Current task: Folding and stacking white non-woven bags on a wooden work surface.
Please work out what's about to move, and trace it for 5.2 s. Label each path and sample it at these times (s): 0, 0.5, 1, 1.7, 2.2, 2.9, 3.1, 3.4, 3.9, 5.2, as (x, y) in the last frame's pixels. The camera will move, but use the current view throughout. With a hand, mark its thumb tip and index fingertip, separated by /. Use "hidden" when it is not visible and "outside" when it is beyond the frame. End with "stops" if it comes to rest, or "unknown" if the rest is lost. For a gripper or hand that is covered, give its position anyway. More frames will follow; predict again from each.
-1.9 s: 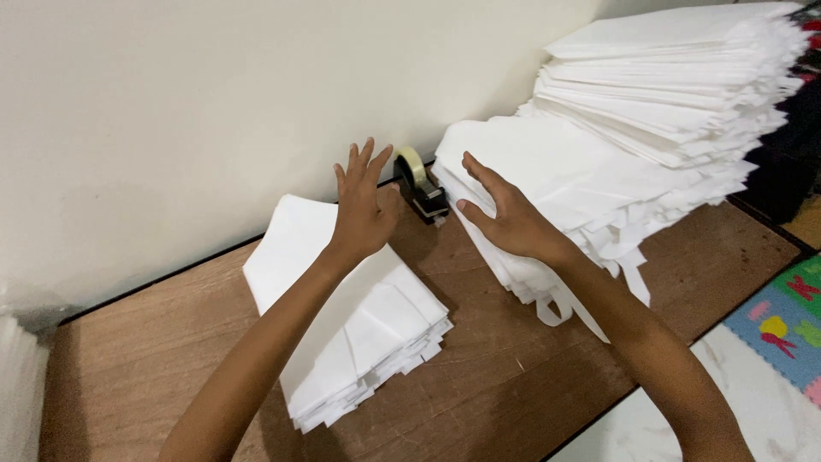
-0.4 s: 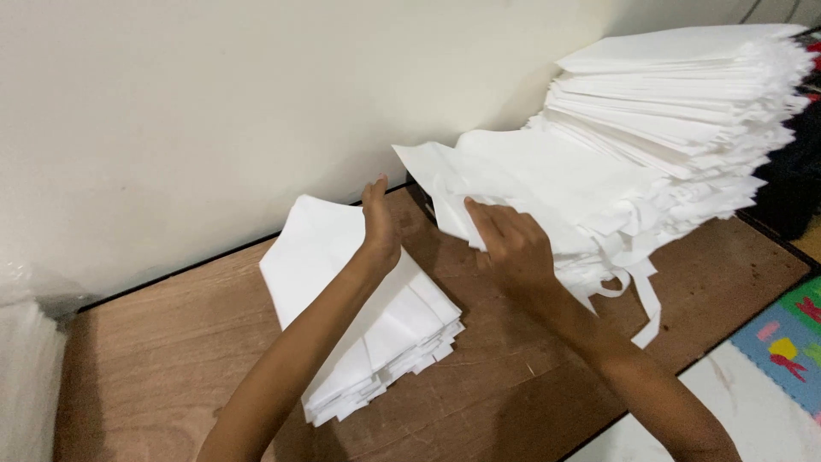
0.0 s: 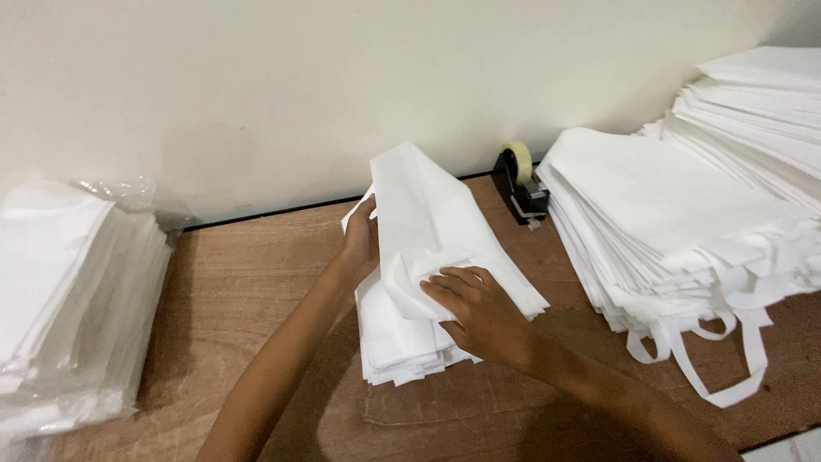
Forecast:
white non-woven bag: (443, 237) (421, 260) (423, 254) (424, 258) (427, 256) (428, 259) (436, 264) stops
white non-woven bag: (661, 199) (661, 199) (661, 199) (661, 199) (661, 199) (661, 199) (661, 199) (661, 199) (661, 199) (578, 169)
left hand: (382, 198)/(397, 201) (367, 240)/(341, 219) (360, 249)/(342, 230) (364, 259)/(346, 243) (363, 258)/(346, 246) (359, 254)/(334, 243) (371, 221)/(345, 199) (527, 180)/(519, 142) (646, 269)/(673, 235) (472, 168)/(476, 183)
right hand: (443, 320)/(424, 289) (453, 230)/(449, 222) (462, 238)/(471, 219) (473, 233)/(470, 221) (473, 242)/(470, 219) (483, 231)/(482, 218) (496, 231)/(506, 202) (577, 218)/(591, 165) (691, 246)/(696, 224) (581, 169)/(585, 156)

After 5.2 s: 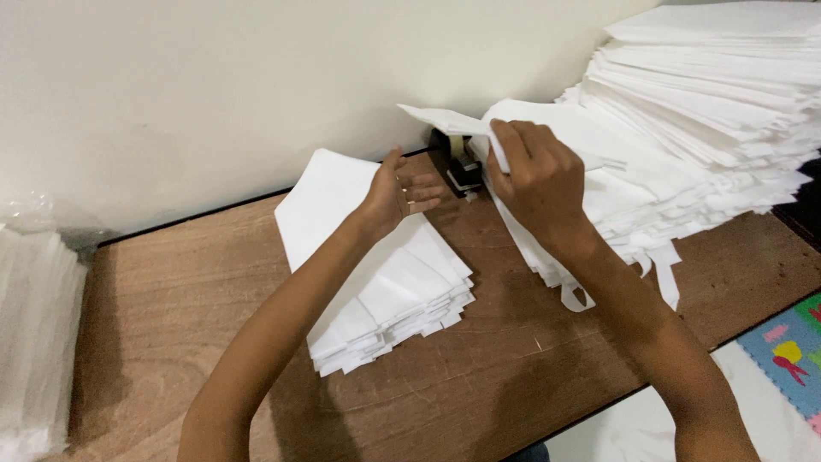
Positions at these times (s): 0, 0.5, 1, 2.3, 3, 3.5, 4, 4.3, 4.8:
white non-woven bag: (500, 139) (377, 223) (347, 209) (340, 210) (338, 209) (339, 210) (339, 212) (343, 216) (348, 226)
left hand: (397, 146)/(406, 161) (309, 224)/(281, 212) (294, 226)/(279, 205) (336, 235)/(341, 260) (339, 237)/(348, 232) (341, 243)/(345, 218) (352, 246)/(363, 241) (339, 230)/(358, 243) (367, 255)/(386, 264)
right hand: (492, 138)/(494, 125) (392, 302)/(363, 277) (422, 240)/(398, 221) (407, 273)/(381, 204) (416, 219)/(407, 220) (405, 217)/(395, 234) (391, 230)/(361, 202) (411, 271)/(405, 224) (398, 202)/(393, 182)

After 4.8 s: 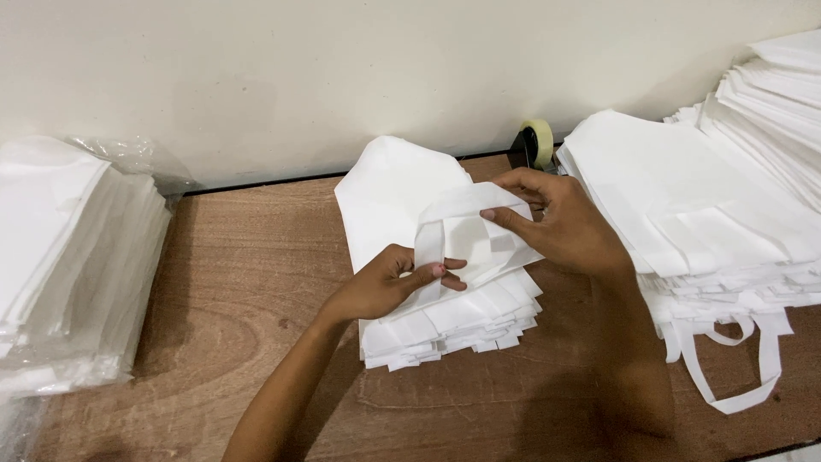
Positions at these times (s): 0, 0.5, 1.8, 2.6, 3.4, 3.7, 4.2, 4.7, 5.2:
white non-woven bag: (426, 225) (427, 228) (421, 231) (427, 245) (434, 246) (441, 255) stops
bunch of white non-woven bags: (676, 199) (676, 199) (676, 199) (676, 199) (676, 199) (676, 199) (676, 199) (676, 189) (520, 156)
left hand: (444, 262)/(461, 274) (405, 221)/(433, 252) (413, 244)/(406, 211) (374, 220)/(346, 201) (369, 207)/(335, 189) (491, 193)/(485, 159) (665, 291)/(692, 241) (636, 222)/(661, 218) (476, 188)/(488, 179)
right hand: (488, 211)/(485, 188) (458, 210)/(459, 218) (454, 246)/(462, 250) (461, 223)/(480, 200) (467, 204)/(487, 164) (554, 192)/(570, 135) (751, 263)/(754, 245) (712, 269)/(733, 240) (577, 210)/(568, 188)

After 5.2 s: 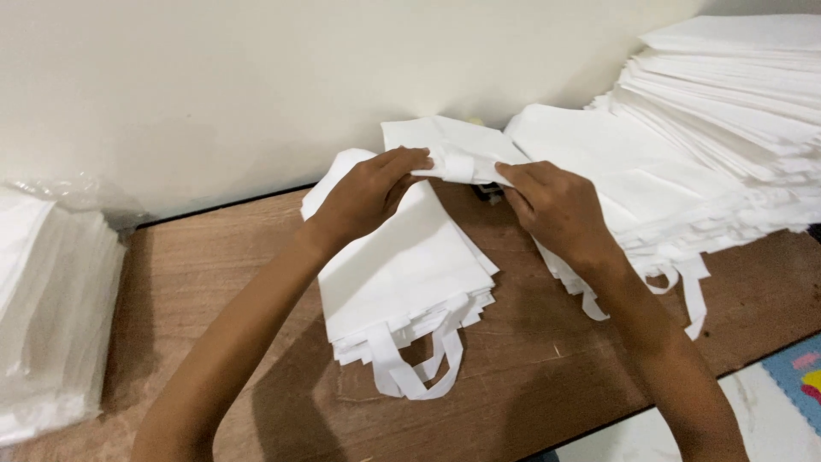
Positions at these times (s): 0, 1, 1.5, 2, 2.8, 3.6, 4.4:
white non-woven bag: (395, 257) (395, 257) (395, 257) (400, 291) (396, 273) (400, 302) hidden
bunch of white non-woven bags: (455, 148) (395, 232) (390, 210) (386, 213) (385, 183) (391, 215) (390, 223)
left hand: (416, 176)/(425, 166) (371, 320)/(385, 274) (351, 250)/(369, 239) (374, 269)/(374, 249) (341, 219)/(338, 199) (377, 289)/(380, 249) (356, 289)/(360, 281)
right hand: (506, 186)/(496, 168) (474, 306)/(433, 292) (463, 320)/(432, 331) (443, 318)/(447, 319) (434, 249)/(434, 226) (434, 281)/(418, 263) (457, 280)/(449, 254)

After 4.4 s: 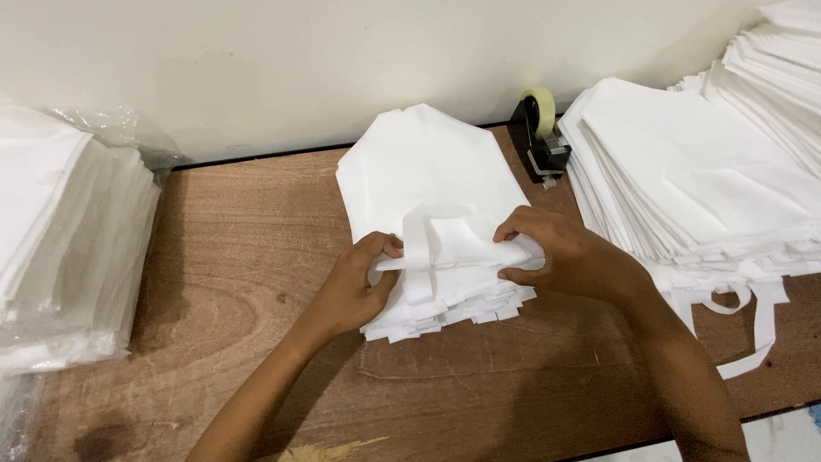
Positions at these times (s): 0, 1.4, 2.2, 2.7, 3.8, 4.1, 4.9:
bunch of white non-woven bags: (434, 199) (425, 193) (422, 194) (423, 195) (412, 201) stops
left hand: (392, 270)/(397, 262) (389, 270)/(399, 254) (394, 273)/(398, 270) (403, 267)/(396, 268) (397, 258)/(392, 267) (396, 254)/(392, 266) (397, 252)/(383, 266)
right hand: (504, 274)/(499, 244) (483, 267)/(482, 242) (471, 257)/(474, 244) (472, 247)/(466, 240) (452, 249)/(469, 256) (456, 240)/(464, 246) (455, 233)/(469, 255)

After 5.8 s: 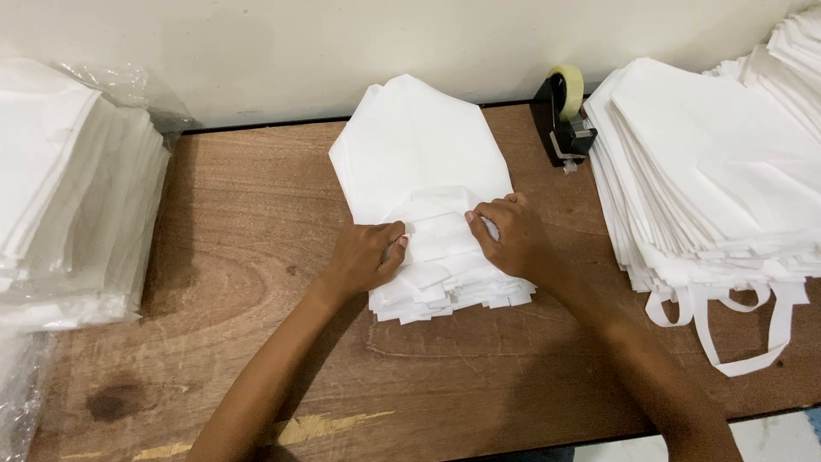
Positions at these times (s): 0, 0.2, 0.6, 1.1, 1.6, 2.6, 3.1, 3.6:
left hand: (401, 237)/(395, 248) (402, 243)/(399, 245) (408, 237)/(395, 250) (412, 268)/(392, 257) (337, 187)/(328, 172) (371, 178)/(351, 156) (386, 205)/(358, 169) (370, 192)/(347, 174)
right hand: (469, 218)/(476, 231) (470, 219)/(477, 230) (471, 219)/(478, 231) (488, 240)/(490, 246) (528, 164)/(522, 157) (505, 153)/(498, 140) (511, 166)/(501, 154) (503, 164)/(486, 174)

